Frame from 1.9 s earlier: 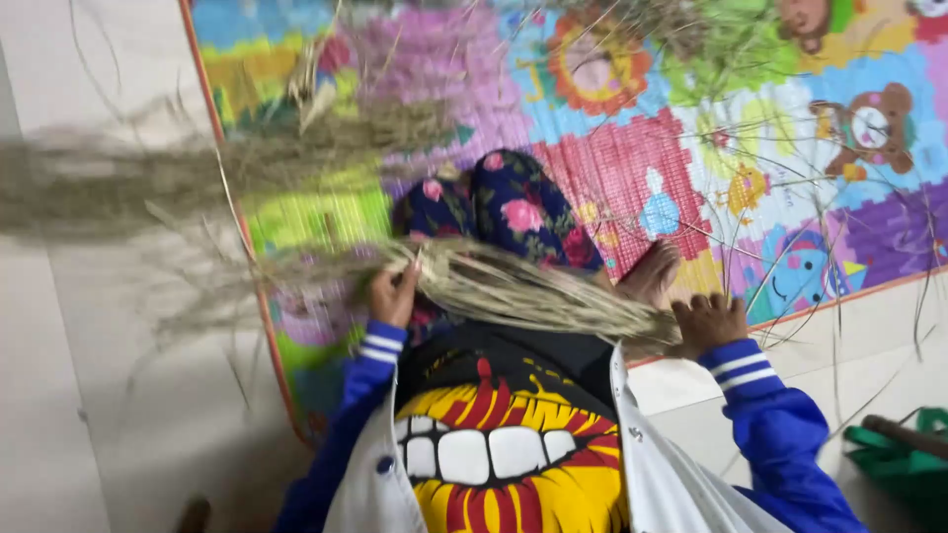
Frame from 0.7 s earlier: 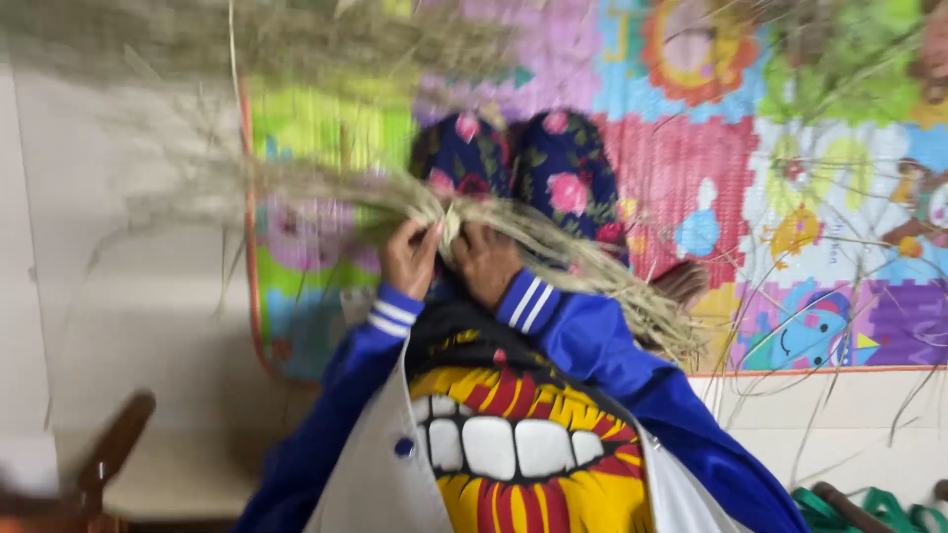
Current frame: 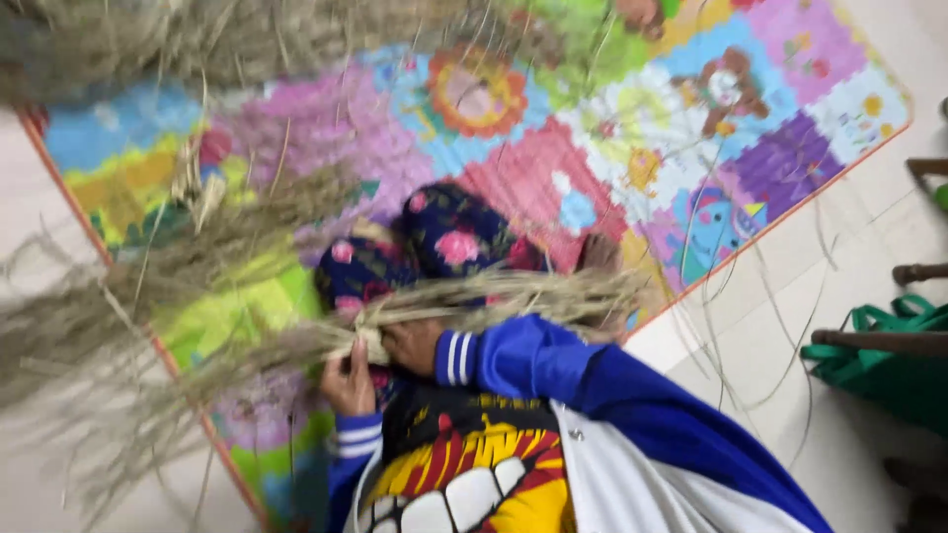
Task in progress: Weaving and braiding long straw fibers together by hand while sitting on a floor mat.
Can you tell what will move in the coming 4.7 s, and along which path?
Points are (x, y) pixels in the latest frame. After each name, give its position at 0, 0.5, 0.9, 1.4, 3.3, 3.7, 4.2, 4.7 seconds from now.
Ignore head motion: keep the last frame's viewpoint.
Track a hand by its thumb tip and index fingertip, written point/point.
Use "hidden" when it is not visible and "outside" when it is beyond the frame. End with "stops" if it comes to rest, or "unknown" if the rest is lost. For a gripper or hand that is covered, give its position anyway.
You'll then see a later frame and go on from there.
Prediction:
partly woven straw bundle: (370, 335) (361, 343) (356, 334) (370, 349) (360, 338) (352, 341) stops
left hand: (364, 338)/(358, 340) (353, 352)/(347, 350) (361, 343)/(352, 345) (367, 360)/(360, 355) (329, 350)/(351, 359) (345, 350)/(355, 358) (352, 348)/(358, 347) (355, 347)/(346, 354)
right hand: (388, 344)/(388, 338) (508, 351)/(500, 339) (433, 285)/(430, 254) (530, 310)/(534, 304) unknown

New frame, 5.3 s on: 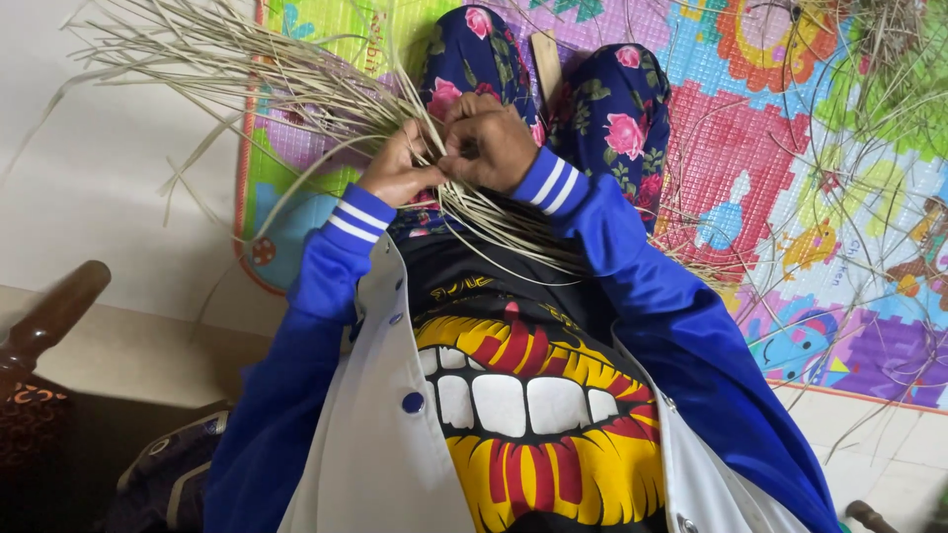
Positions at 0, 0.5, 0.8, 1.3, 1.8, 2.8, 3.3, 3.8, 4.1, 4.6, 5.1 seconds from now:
partly woven straw bundle: (440, 154) (428, 162) (447, 164) (440, 162) (441, 164) (438, 175) (439, 172) (427, 166) (429, 161) (423, 150) (437, 155)
left hand: (441, 177)/(446, 128) (448, 167)/(450, 134) (413, 173)/(405, 155) (422, 175)/(410, 159) (429, 187)/(410, 180) (425, 188)/(423, 189) (430, 183)/(432, 186) (422, 184)/(424, 183) (425, 187)/(424, 182) (424, 187)/(425, 180) (437, 181)/(439, 173)
right hand: (444, 164)/(457, 161) (381, 154)/(385, 140) (460, 163)/(459, 153) (450, 166)/(449, 158) (444, 161)/(448, 150) (440, 172)/(440, 162) (434, 165)/(436, 151) (437, 160)/(431, 151) (435, 176)/(429, 172) (409, 178)/(403, 165) (435, 198)/(444, 192)

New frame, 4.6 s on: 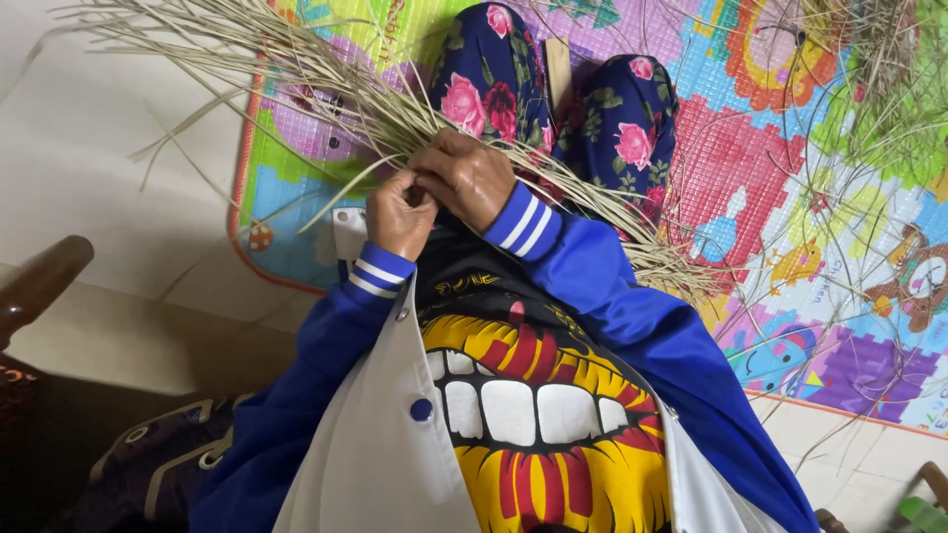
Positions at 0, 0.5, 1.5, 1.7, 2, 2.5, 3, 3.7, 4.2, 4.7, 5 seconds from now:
partly woven straw bundle: (432, 151) (449, 158) (457, 157) (455, 158) (450, 156) (452, 168) (449, 165) (449, 167) (459, 149) (480, 167) (479, 163)
left hand: (429, 189)/(430, 181) (444, 183)/(446, 175) (449, 184)/(448, 175) (449, 185)/(448, 176) (442, 187)/(441, 182) (450, 183)/(452, 180) (450, 187)/(449, 180) (451, 180)/(447, 181) (449, 179)/(446, 168) (462, 185)/(458, 186) (466, 184)/(464, 186)
right hand: (419, 180)/(414, 166) (447, 202)/(456, 197) (461, 197)/(464, 192) (456, 192)/(459, 184) (426, 200)/(426, 199) (457, 174)/(454, 167) (449, 162)/(439, 159) (454, 164)/(450, 159) (453, 212)/(451, 205) (482, 209)/(490, 215) (473, 198)/(480, 208)

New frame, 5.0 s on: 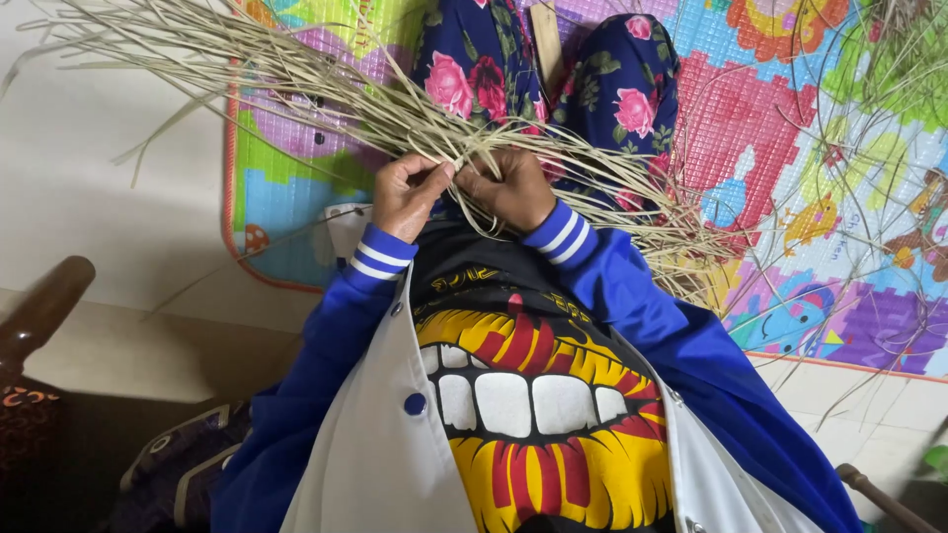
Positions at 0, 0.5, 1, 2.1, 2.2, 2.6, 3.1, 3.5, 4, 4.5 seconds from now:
partly woven straw bundle: (465, 144) (457, 150) (450, 156) (445, 151) (449, 143) (476, 140) (464, 146) (470, 138) (459, 141) (454, 139)
left hand: (453, 167)/(453, 169) (442, 173)/(439, 155) (440, 170)/(434, 161) (439, 174)/(431, 158) (440, 171)/(437, 155) (452, 149)/(452, 156) (457, 140)/(459, 156) (458, 153)/(459, 164) (466, 158)/(455, 160) (454, 158)/(451, 161)
right hand: (462, 181)/(470, 191) (440, 181)/(438, 172) (459, 163)/(465, 157) (449, 163)/(446, 133) (450, 174)/(447, 145) (467, 173)/(476, 153) (486, 172)/(496, 163) (467, 179)/(474, 176) (452, 123)/(459, 113) (435, 119)/(439, 121)

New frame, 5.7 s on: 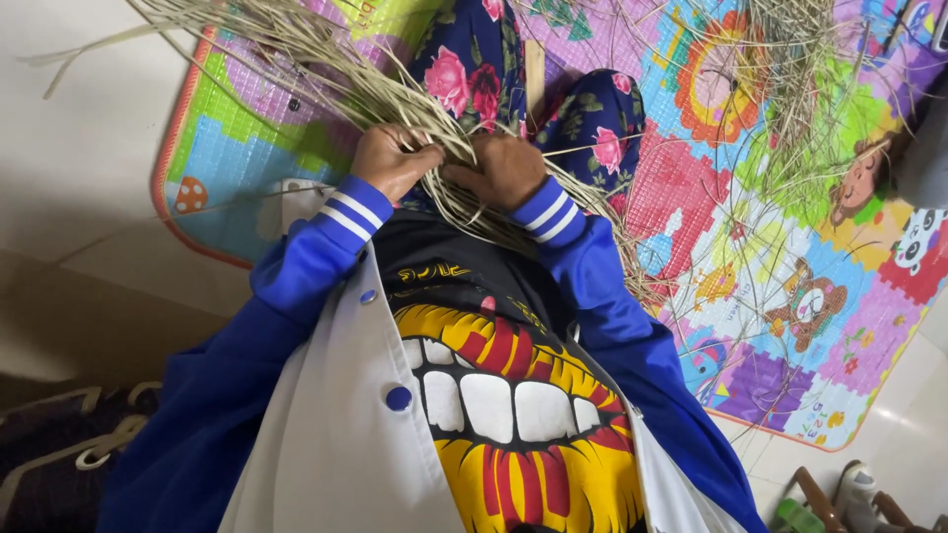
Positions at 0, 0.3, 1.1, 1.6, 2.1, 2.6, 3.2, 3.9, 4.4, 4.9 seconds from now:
partly woven straw bundle: (453, 145) (457, 148) (463, 141) (449, 148) (471, 158) (459, 154) (451, 158) (441, 152) (448, 153) (451, 158)
left hand: (435, 151)/(422, 172) (446, 164)/(431, 162) (435, 157)/(431, 152) (438, 151)/(432, 128) (448, 149)/(437, 145) (446, 145)/(433, 153) (429, 110)/(422, 113) (399, 171)/(401, 157) (427, 152)/(419, 159) (425, 161)/(412, 166)
right hand: (453, 173)/(468, 171) (451, 173)/(458, 167) (471, 145)/(483, 114) (458, 159)/(474, 149) (541, 218)/(545, 196) (824, 178)/(899, 179) (448, 193)/(458, 186) (431, 188)/(446, 189) (437, 191)/(449, 190) (477, 243)/(507, 193)

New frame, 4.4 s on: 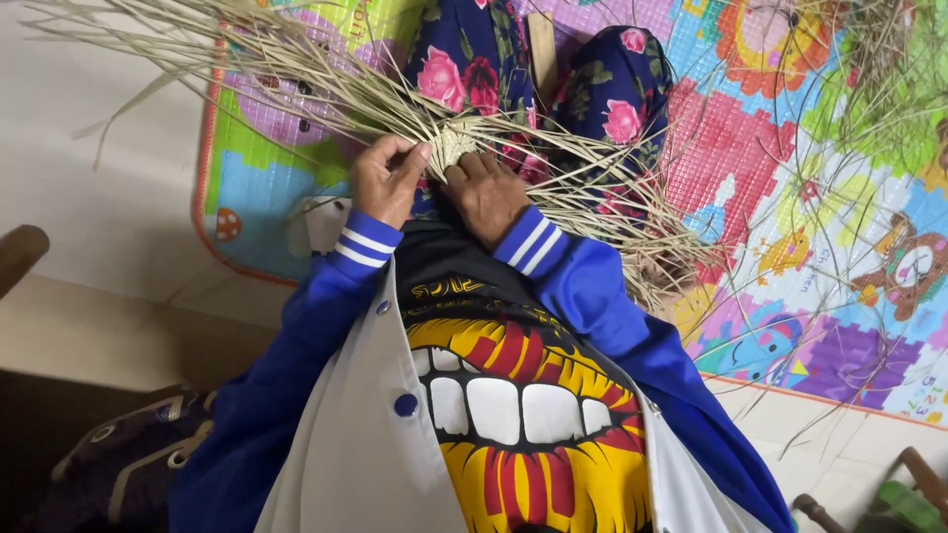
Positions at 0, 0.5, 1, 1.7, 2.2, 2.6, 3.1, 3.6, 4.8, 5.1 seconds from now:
partly woven straw bundle: (450, 145) (455, 149) (456, 148) (454, 152) (434, 146) (435, 145) (453, 173) (436, 159) (433, 165) (428, 163)
left hand: (427, 148)/(422, 156) (429, 157)/(419, 163) (439, 152)/(435, 161) (446, 152)/(438, 154) (442, 159)/(437, 160) (447, 161)/(437, 160) (443, 154)/(436, 160) (399, 182)/(393, 171) (414, 179)/(418, 179) (411, 177)/(415, 177)
right hand: (446, 185)/(458, 182) (487, 236)/(509, 181) (454, 192)/(445, 163) (450, 194)/(438, 170) (430, 141)/(440, 145) (442, 155)/(450, 148) (271, 369)/(244, 351) (448, 155)/(440, 147) (443, 159)/(436, 144) (435, 153)/(427, 136)

